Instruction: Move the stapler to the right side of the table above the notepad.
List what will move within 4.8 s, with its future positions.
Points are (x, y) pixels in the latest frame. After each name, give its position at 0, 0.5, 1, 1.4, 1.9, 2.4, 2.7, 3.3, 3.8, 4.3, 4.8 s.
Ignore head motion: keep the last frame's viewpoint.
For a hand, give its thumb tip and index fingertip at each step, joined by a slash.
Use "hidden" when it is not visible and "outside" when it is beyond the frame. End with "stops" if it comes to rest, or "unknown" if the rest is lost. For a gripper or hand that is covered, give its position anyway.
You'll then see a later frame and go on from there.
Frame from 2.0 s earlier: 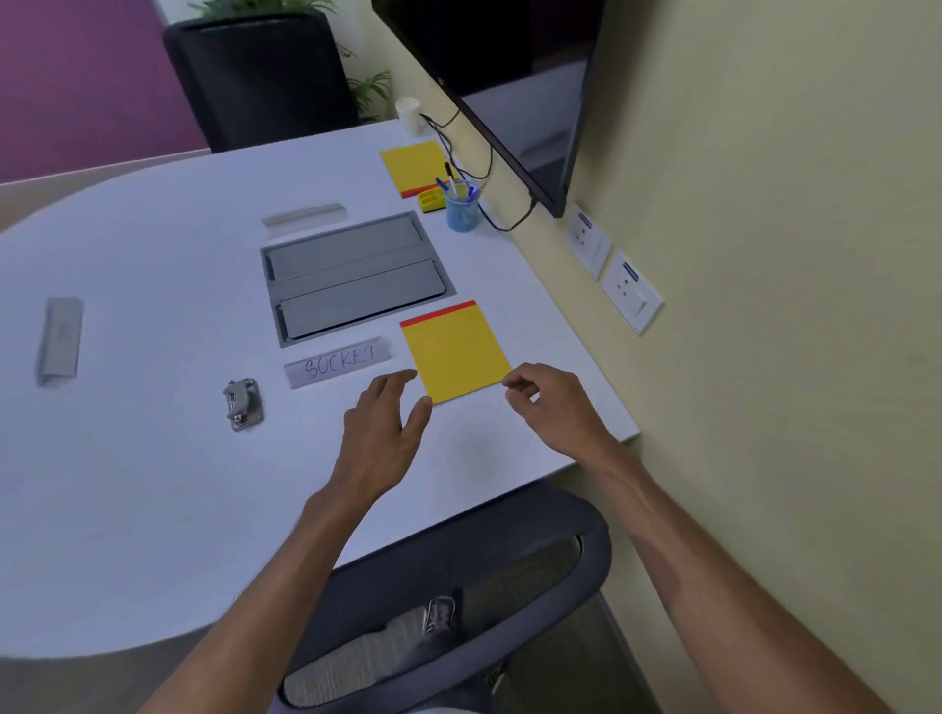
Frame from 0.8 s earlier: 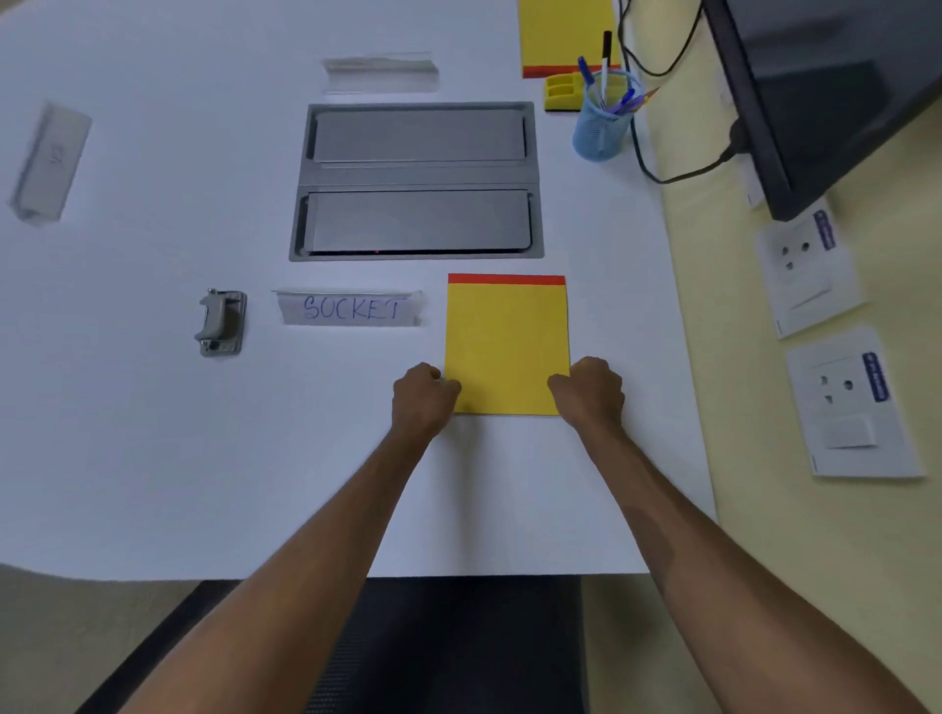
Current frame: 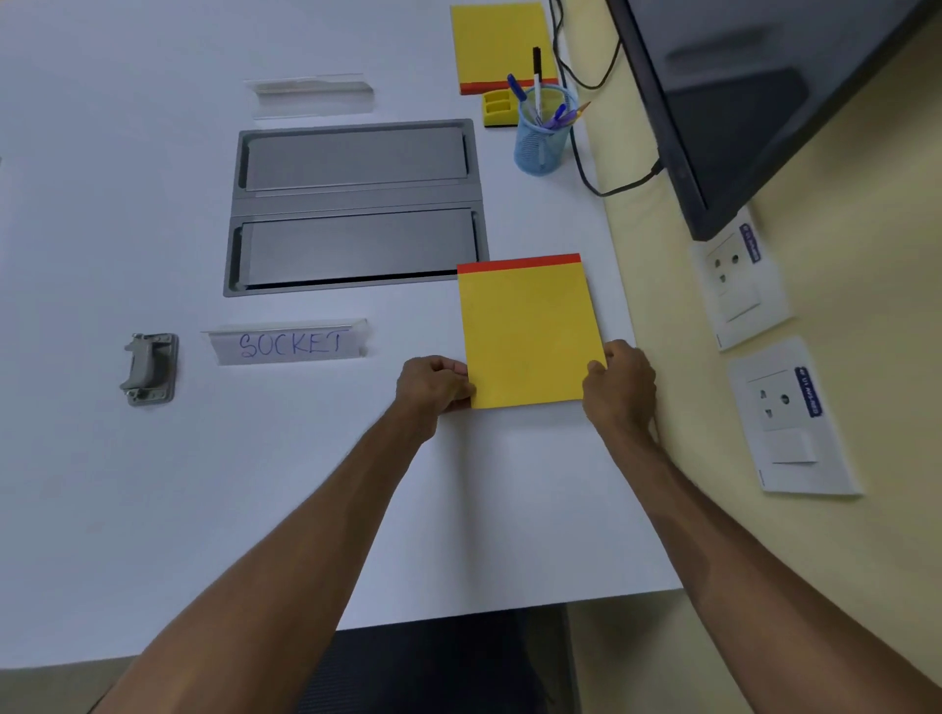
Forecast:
yellow notepad with red binding: (530, 331) (555, 333) (558, 334) (558, 330) (554, 337) stops
grey metal stapler: (150, 368) (150, 368) (150, 368) (150, 368) (150, 368) (150, 368) (148, 359) (142, 369) (201, 416) (382, 384) (530, 318)
left hand: (464, 395)/(467, 382) (497, 392)/(497, 378) (498, 393)/(503, 385) (453, 384)/(444, 365) (189, 420)/(168, 402) (176, 403)/(125, 385) (165, 378)/(118, 377) (159, 392)/(118, 389) (200, 454)/(169, 419) (382, 419)/(364, 353) (472, 335)/(448, 292)
right hand: (603, 365)/(605, 363) (619, 384)/(621, 369) (607, 393)/(607, 389) (539, 390)/(544, 360) (303, 442)/(302, 405) (256, 443)/(250, 398) (256, 442)/(249, 395) (255, 443)/(247, 396) (219, 411)/(244, 384) (393, 378)/(413, 362) (544, 309)/(558, 302)

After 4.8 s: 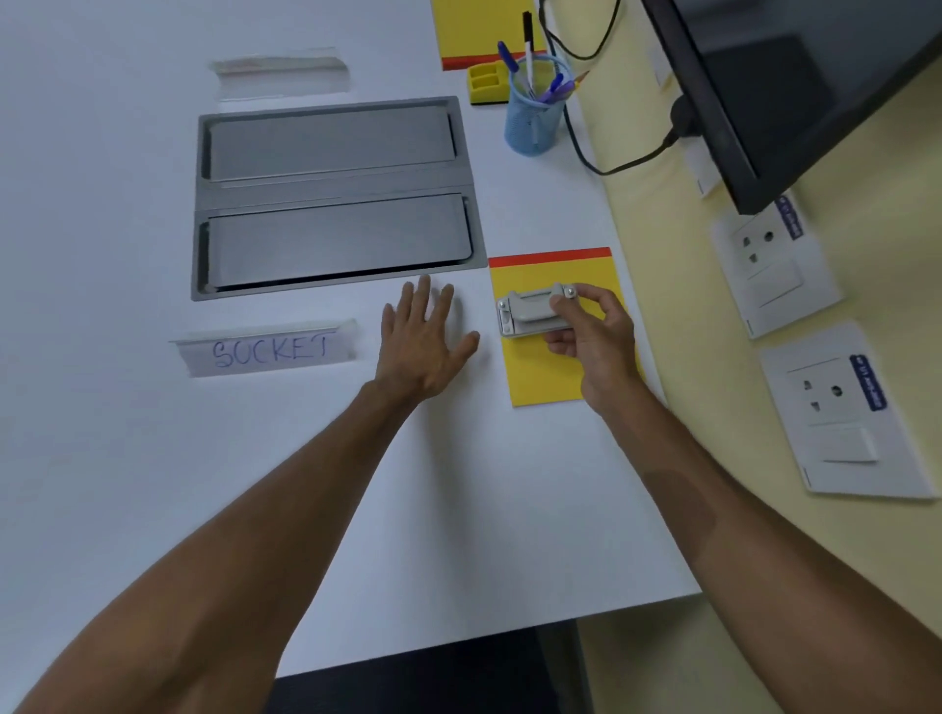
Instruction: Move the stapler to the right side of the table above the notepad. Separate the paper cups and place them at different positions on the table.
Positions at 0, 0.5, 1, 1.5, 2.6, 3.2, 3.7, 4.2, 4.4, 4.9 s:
grey metal stapler: (536, 311) (551, 228) (548, 223) stops
left hand: (473, 331)/(443, 285) (484, 328)/(451, 282) (485, 328)/(452, 281) (483, 328)/(450, 282) (381, 408)/(346, 358) outside unknown
right hand: (552, 299)/(565, 291) (566, 213)/(577, 209) (557, 207)/(574, 217) (538, 207)/(578, 217) (479, 377)/(476, 364) outside outside unknown

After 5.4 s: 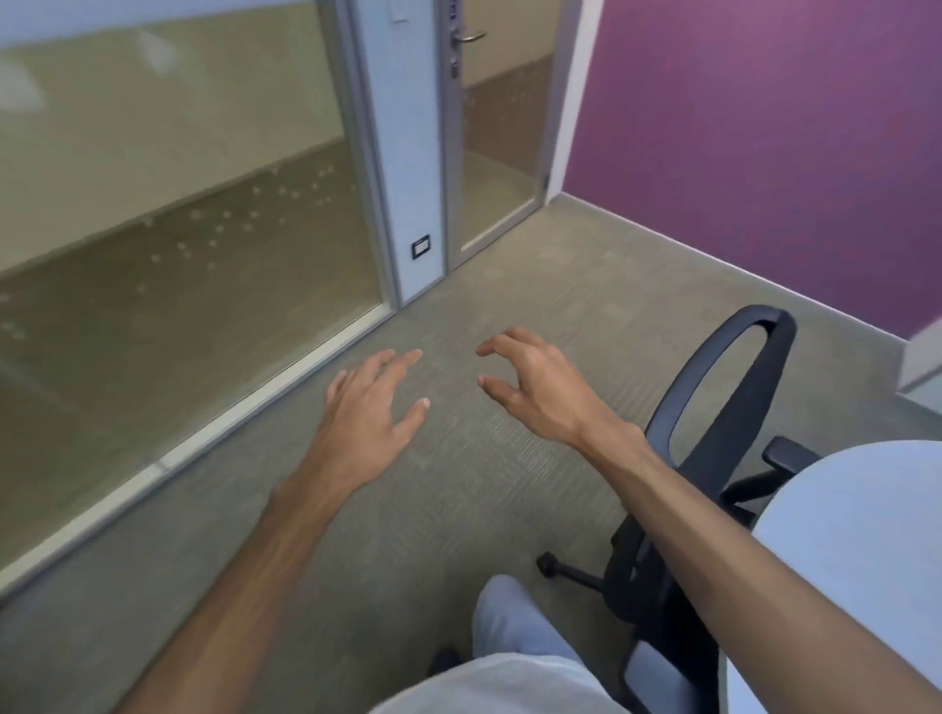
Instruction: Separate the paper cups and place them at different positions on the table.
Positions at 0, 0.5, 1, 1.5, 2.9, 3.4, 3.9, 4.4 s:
left hand: (423, 399)/(413, 346) (536, 218)/(538, 182) (626, 156)/(636, 128) (702, 135)/(711, 130) outside outside outside outside
right hand: (483, 379)/(484, 350) (588, 230)/(595, 215) (655, 173)/(668, 166) (730, 157)/(750, 158) outside outside outside outside

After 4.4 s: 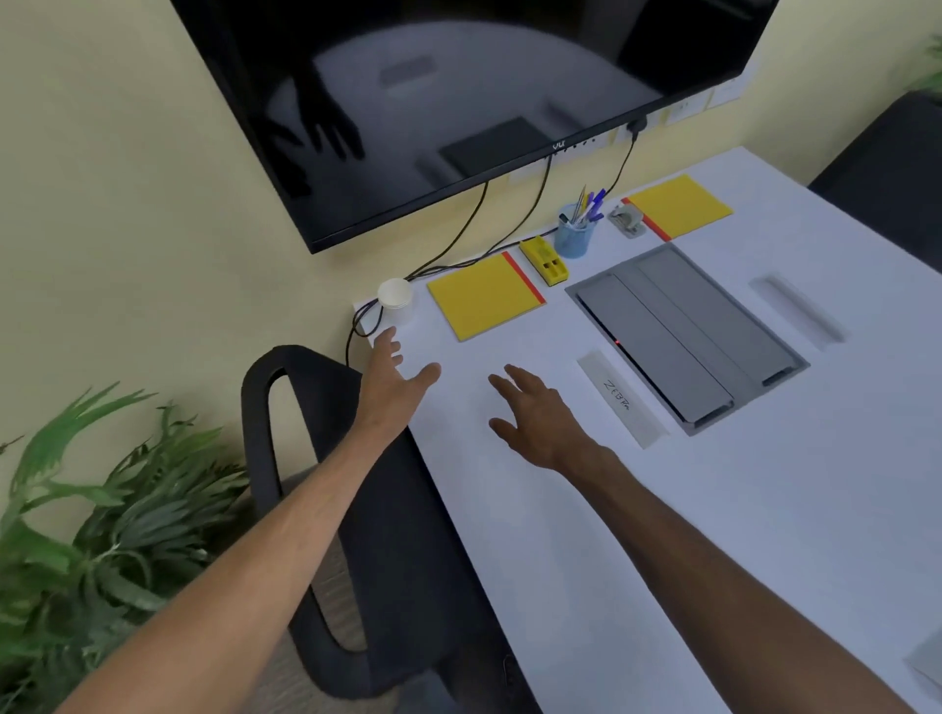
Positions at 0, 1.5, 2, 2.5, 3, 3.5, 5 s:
white paper cup: (395, 300) (396, 296) (399, 309) (447, 338) (538, 388) (625, 444) (800, 547)
left hand: (438, 365)/(396, 330) (421, 299)/(383, 305) (422, 315)/(387, 316) (475, 360)/(449, 344) (548, 426)/(533, 388) (628, 491)/(610, 439) (712, 511)/(687, 460)
right hand: (494, 416)/(496, 370) (455, 407)/(469, 373) (454, 406)/(468, 372) (479, 395)/(483, 363) (526, 396)/(547, 384) (617, 450)/(636, 429) (756, 549)/(798, 536)

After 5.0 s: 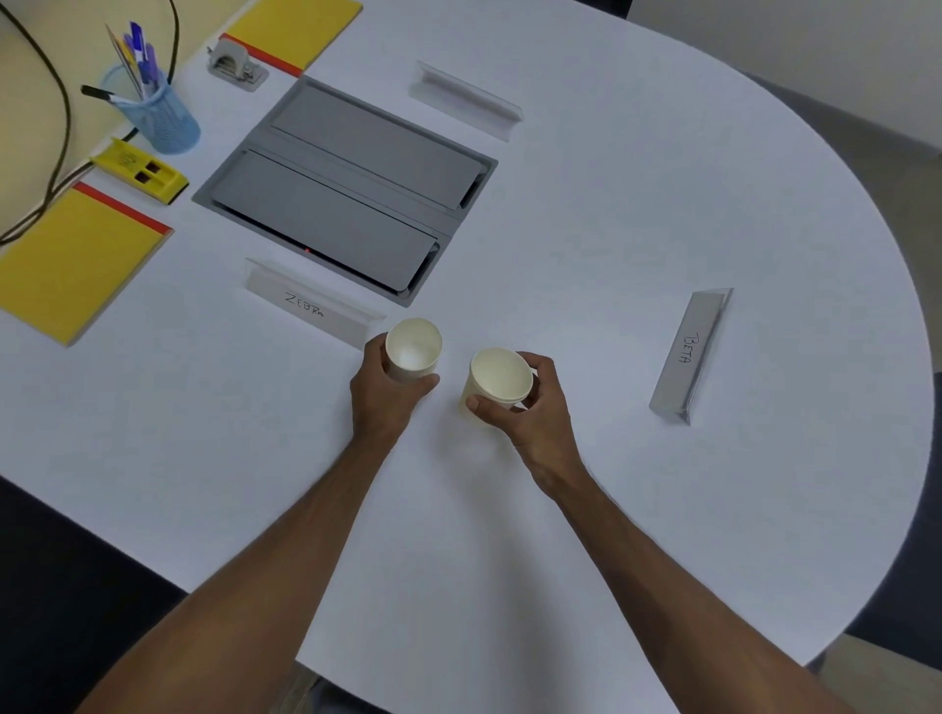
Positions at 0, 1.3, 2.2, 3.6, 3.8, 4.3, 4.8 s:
white paper cup: (497, 383) outside outside outside outside outside outside
left hand: (438, 381)/(395, 340) outside outside outside outside outside outside
right hand: (469, 406)/(508, 363) outside unknown

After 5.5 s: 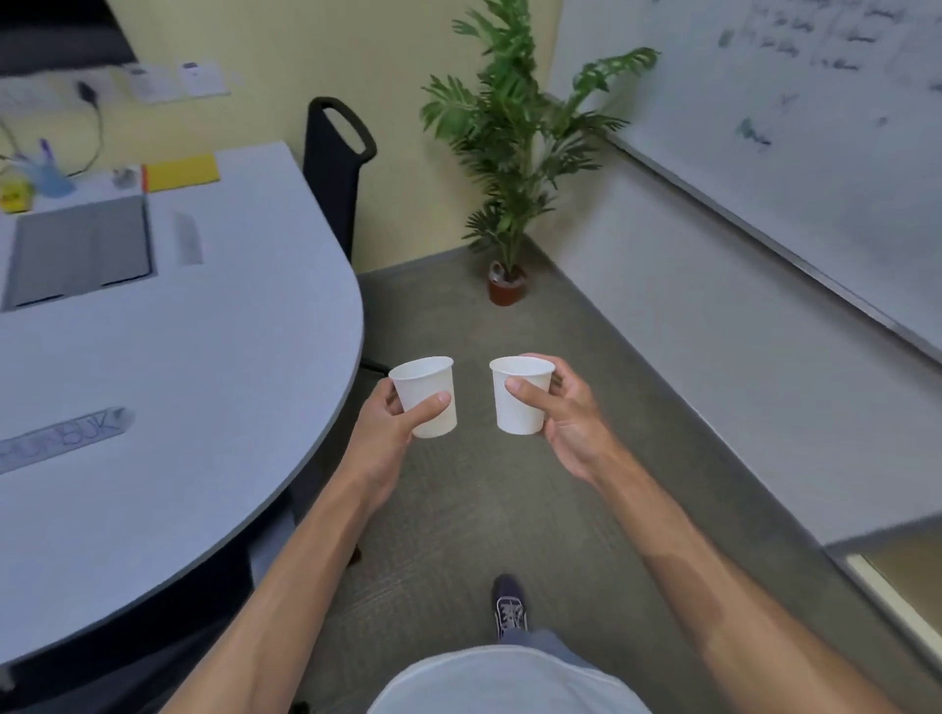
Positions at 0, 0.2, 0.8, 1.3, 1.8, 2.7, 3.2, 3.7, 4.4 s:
white paper cup: (521, 393) (508, 337) (352, 243) (227, 229) (194, 287) (203, 290) (217, 265) (223, 226) (195, 243)
white paper cup: (425, 396) (424, 350) (281, 291) (157, 286) (147, 375) (154, 384) stops
left hand: (450, 395)/(426, 365) (447, 345)/(415, 327) (295, 272)/(258, 282) (180, 268)/(139, 287) (174, 358)/(132, 376) (185, 365)/(142, 392) (183, 324)/(130, 336) (193, 268)/(155, 267) (192, 247)/(149, 258)
right hand: (506, 381)/(515, 358) (492, 327)/(494, 311) (331, 234)/(331, 229) (212, 224)/(212, 221) (180, 283)/(178, 286) (198, 291)/(188, 290) (215, 268)/(203, 263) (220, 233)/(211, 220) (201, 255)/(184, 237)

